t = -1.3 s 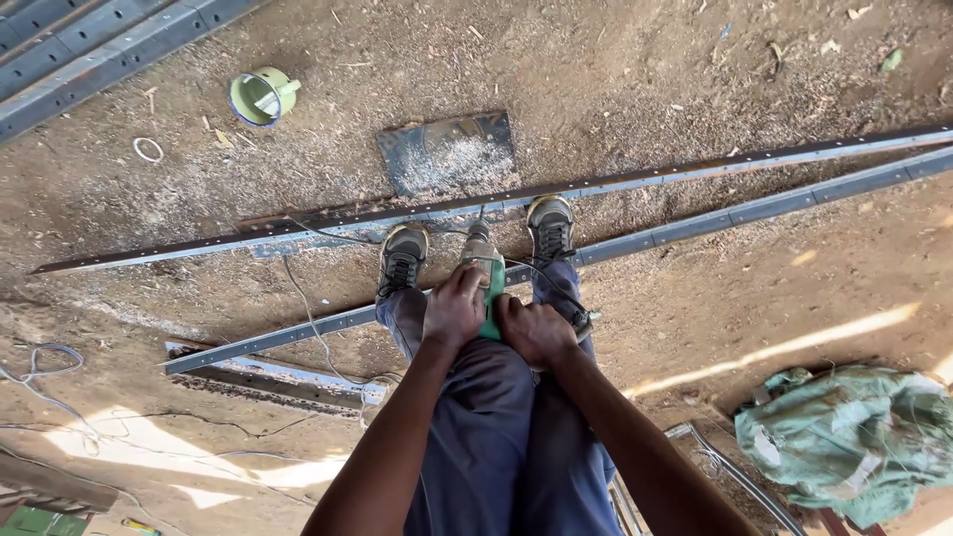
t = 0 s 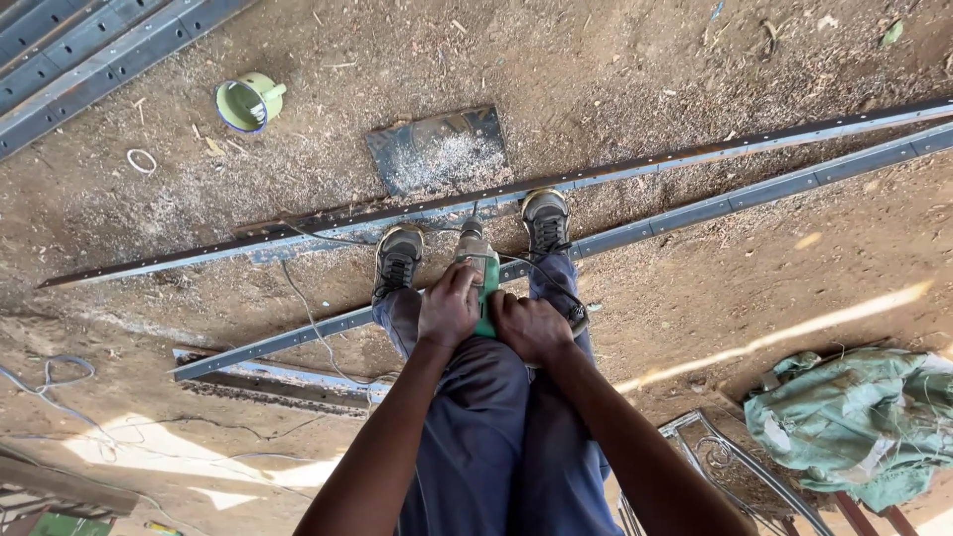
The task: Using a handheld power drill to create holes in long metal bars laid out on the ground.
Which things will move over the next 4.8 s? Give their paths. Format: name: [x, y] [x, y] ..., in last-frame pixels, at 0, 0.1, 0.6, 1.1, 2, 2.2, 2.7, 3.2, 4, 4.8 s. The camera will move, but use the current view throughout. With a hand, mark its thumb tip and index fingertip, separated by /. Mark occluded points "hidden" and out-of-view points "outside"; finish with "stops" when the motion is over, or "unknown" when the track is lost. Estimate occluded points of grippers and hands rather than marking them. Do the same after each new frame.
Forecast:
green corded power drill: [476, 266] [476, 265] [480, 262] [481, 261] [483, 262] [483, 264] [481, 279] [476, 280] [483, 370] [347, 382]
long perforated steel angle bar: [476, 201] [476, 201] [476, 201] [476, 201] [476, 201] [476, 201] [476, 201] [476, 201] [476, 201] [400, 214]
left hand: [469, 280]/[478, 284] [469, 280]/[478, 283] [470, 274]/[476, 281] [471, 273]/[478, 278] [469, 274]/[479, 281] [468, 276]/[478, 280] [522, 260]/[461, 259] [514, 260]/[461, 267] [457, 346]/[452, 332] [335, 357]/[339, 353]
right hand: [501, 323]/[503, 300] [503, 321]/[503, 296] [502, 315]/[503, 299] [504, 313]/[505, 298] [509, 313]/[507, 292] [508, 313]/[507, 294] [513, 308]/[513, 293] [510, 307]/[507, 292] [523, 431]/[520, 376] [416, 229]/[429, 207]

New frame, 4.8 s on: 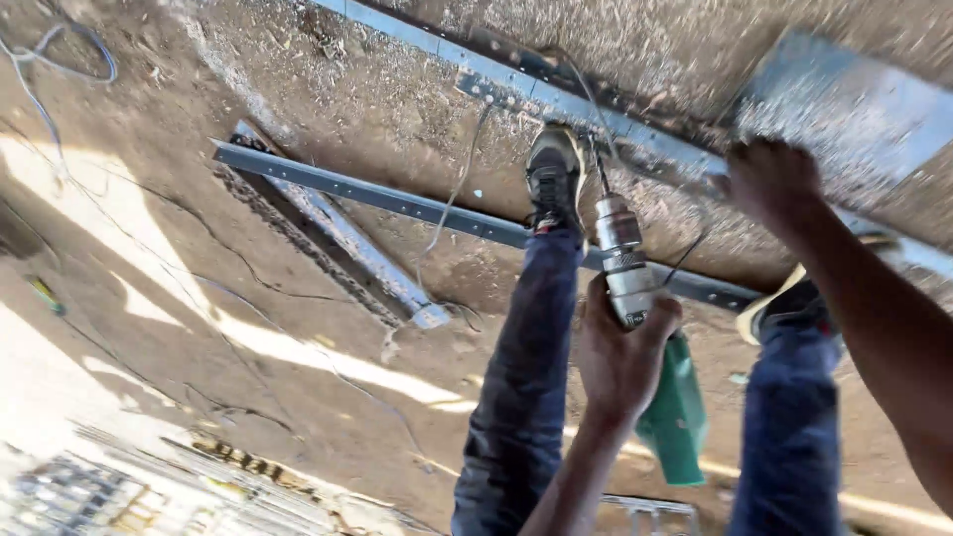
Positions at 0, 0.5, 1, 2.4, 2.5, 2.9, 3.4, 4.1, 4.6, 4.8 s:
green corded power drill: [652, 350] [624, 328] [631, 330] [655, 345] [673, 354] [705, 366] outside outside [815, 270] [740, 350]
long perforated steel angle bar: [655, 146] [618, 130] [734, 172] [831, 217] stops
left hand: [672, 305]/[649, 296] [619, 277]/[608, 274] [640, 281]/[618, 270] [662, 286]/[650, 280] [674, 290]/[663, 290] [715, 297]/[713, 296] [686, 284]/[692, 264] [631, 258]/[643, 242] [655, 273]/[673, 285] [683, 302]/[674, 304]
right hand: [711, 180]/[746, 165] [724, 165]/[732, 161] outside [746, 280]/[724, 263] [748, 421]/[724, 383] [685, 491]/[755, 419] [922, 174]/[934, 144] outside [815, 391]/[833, 405] [746, 431]/[758, 419]

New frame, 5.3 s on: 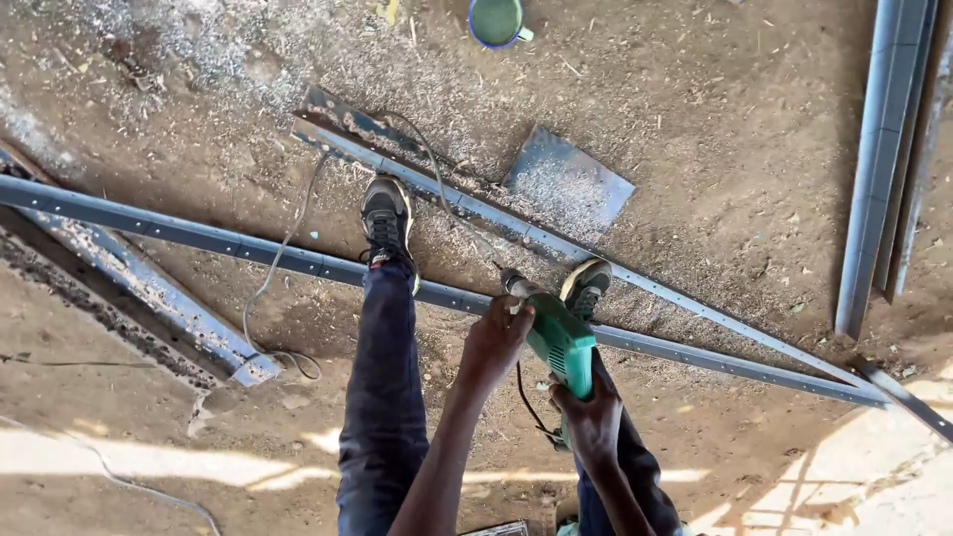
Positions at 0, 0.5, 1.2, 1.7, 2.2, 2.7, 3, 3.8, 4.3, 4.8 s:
green corded power drill: [555, 331] [554, 331] [549, 336] [552, 305] [557, 299] [554, 295] [554, 296] [543, 290] [540, 279] [549, 272]
left hand: [528, 304]/[520, 302] [532, 305]/[526, 304] [568, 320]/[526, 301] [577, 290]/[534, 270] [581, 285]/[544, 268] [576, 279]/[530, 264] [576, 279]/[530, 265] [550, 268]/[517, 269] [522, 273]/[525, 275] [545, 259]/[551, 258]
right hand: [556, 387]/[563, 373] [549, 385]/[555, 382] [565, 391]/[577, 355] [556, 358]/[571, 328] [561, 350]/[574, 319] [561, 347]/[575, 317] [561, 348]/[576, 316] [556, 345]/[563, 320] [547, 341]/[550, 312] [537, 339]/[547, 314]

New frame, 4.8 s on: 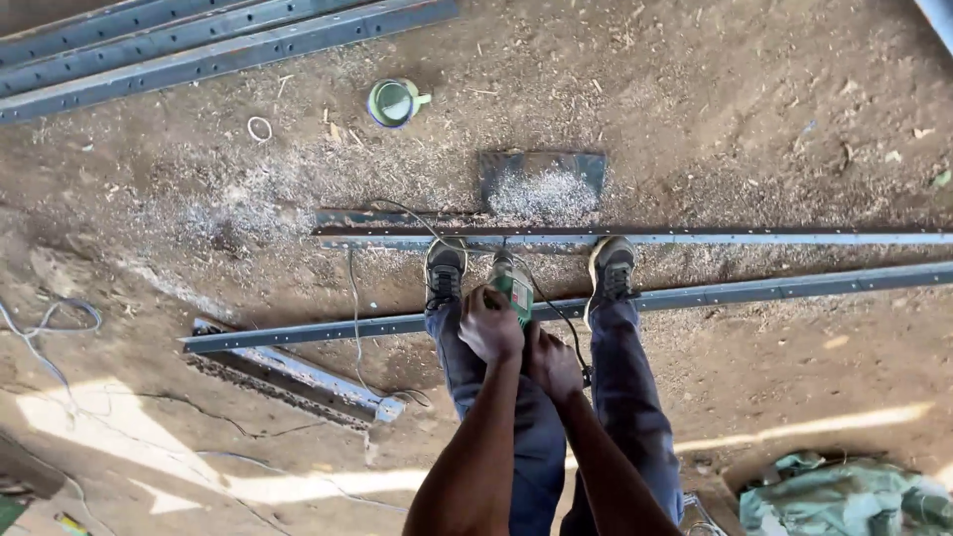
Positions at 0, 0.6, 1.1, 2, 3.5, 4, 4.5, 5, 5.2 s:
green corded power drill: [509, 296] [507, 313] [516, 329] [515, 318] [515, 302] [514, 298] [510, 294] stops
left hand: [486, 294]/[494, 290] [496, 307]/[496, 302] [530, 296]/[530, 296] [539, 285]/[516, 293] [492, 303]/[495, 302] [486, 300]/[487, 299] [481, 297]/[482, 296] stops
right hand: [531, 352]/[533, 326] [510, 377]/[525, 325] [529, 383]/[541, 334] [533, 373]/[538, 325] [540, 366]/[536, 336] [539, 360]/[534, 320] [532, 358]/[531, 344] [519, 350]/[524, 317] [522, 351]/[526, 315]

